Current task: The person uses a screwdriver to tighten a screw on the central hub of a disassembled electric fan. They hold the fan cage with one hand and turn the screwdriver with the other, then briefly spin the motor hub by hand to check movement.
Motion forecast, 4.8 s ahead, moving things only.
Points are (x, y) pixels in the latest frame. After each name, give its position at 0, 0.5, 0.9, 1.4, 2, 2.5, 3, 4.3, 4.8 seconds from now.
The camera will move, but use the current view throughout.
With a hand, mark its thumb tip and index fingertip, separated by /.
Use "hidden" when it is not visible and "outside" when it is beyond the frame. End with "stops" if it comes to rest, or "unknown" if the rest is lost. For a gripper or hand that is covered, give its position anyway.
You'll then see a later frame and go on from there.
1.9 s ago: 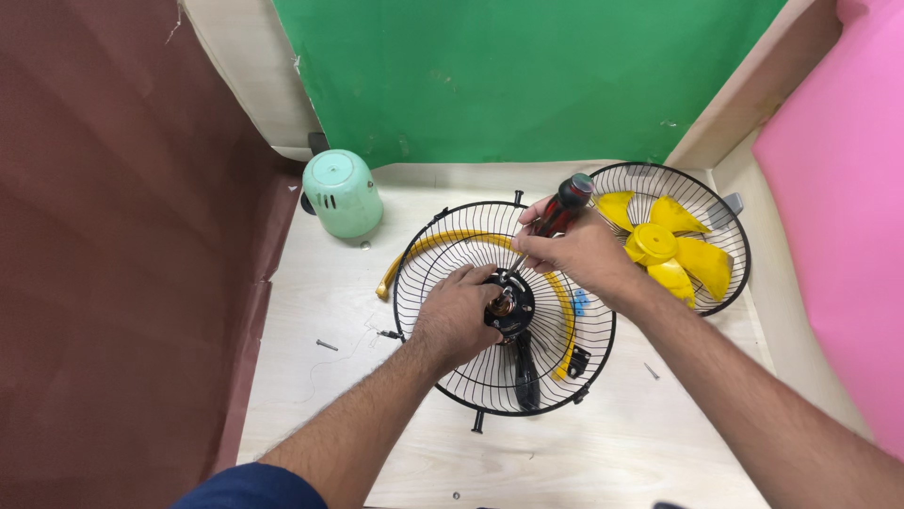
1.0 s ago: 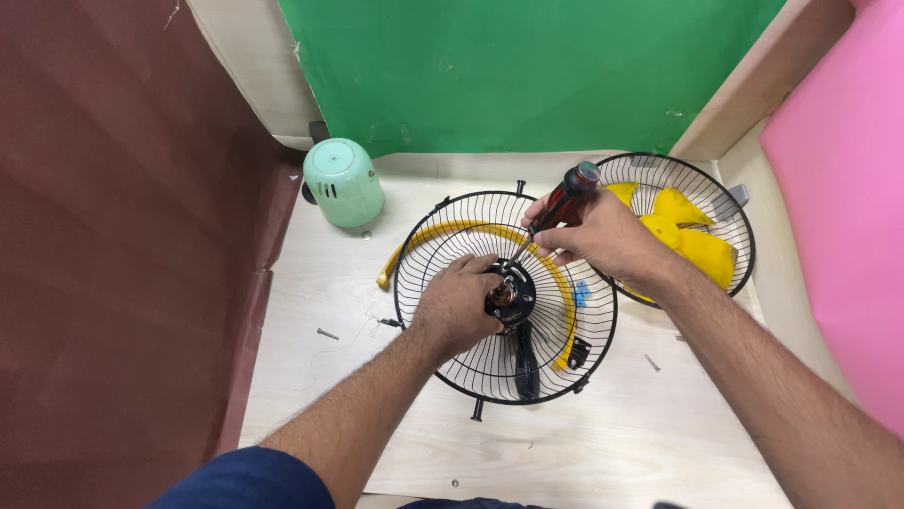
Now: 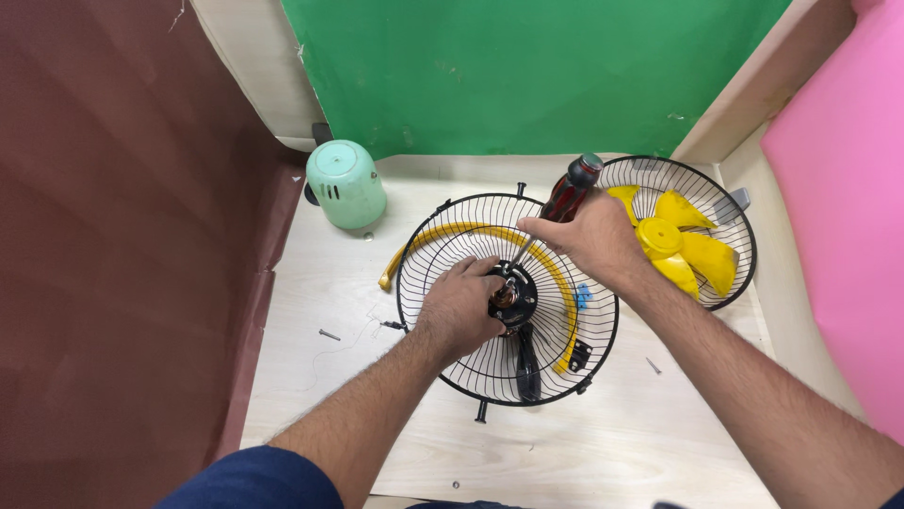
red and black screwdriver: (559, 205) (545, 211) (544, 213) (552, 215) (558, 219) (553, 221) (545, 210) (539, 211) (547, 214)
right hand: (527, 231)/(556, 235) (527, 243)/(526, 228) (514, 240)/(531, 240) (526, 244)/(548, 240) (535, 247)/(533, 234) (516, 241)/(543, 247) (529, 240)/(527, 223) (509, 241)/(537, 233) (530, 245)/(523, 231)

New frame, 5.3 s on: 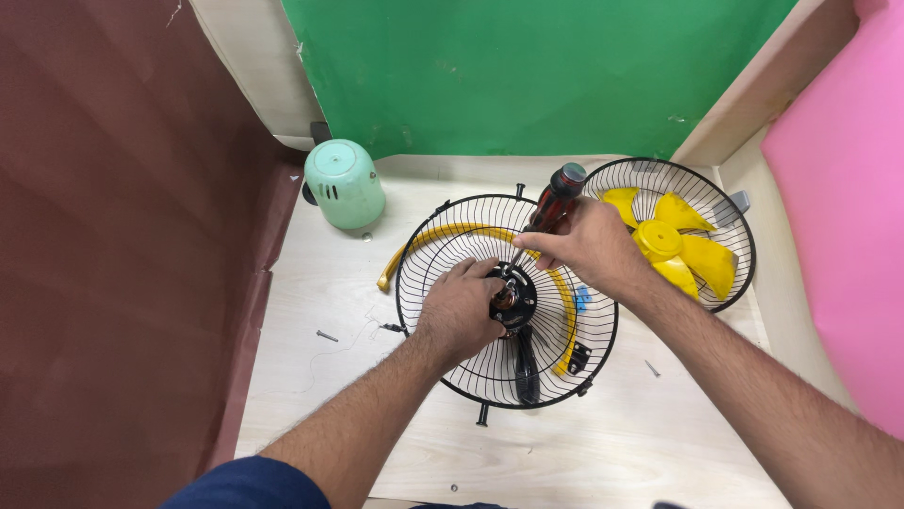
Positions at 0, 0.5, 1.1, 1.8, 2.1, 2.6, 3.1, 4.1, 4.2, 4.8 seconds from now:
red and black screwdriver: (548, 211) (546, 213) (544, 209) (539, 218) (534, 222) (525, 220) (526, 215) (513, 224) (507, 224) (583, 215)
right hand: (520, 244)/(547, 238) (525, 245)/(520, 233) (520, 240)/(541, 235) (520, 249)/(516, 235) (514, 252)/(519, 235) (506, 246)/(530, 236) (510, 243)/(509, 229) (499, 250)/(498, 236) (495, 251)/(496, 236) (547, 240)/(554, 225)

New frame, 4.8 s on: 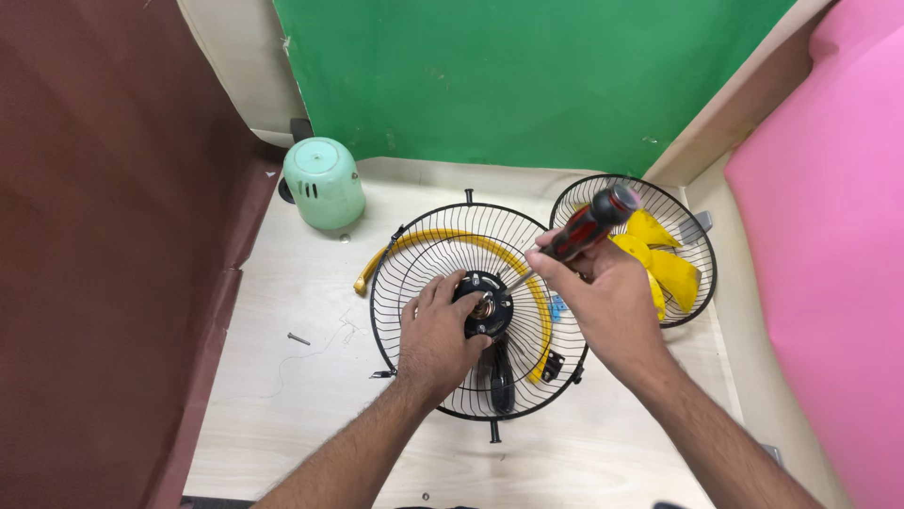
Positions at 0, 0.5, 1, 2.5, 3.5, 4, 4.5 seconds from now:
red and black screwdriver: (573, 239) (553, 288) (547, 287) (515, 294) stops
right hand: (538, 262)/(545, 246) (516, 315)/(516, 297) (513, 315)/(512, 296) (501, 322)/(499, 305) (500, 316)/(505, 298) (503, 317)/(499, 299) (502, 320)/(509, 304)

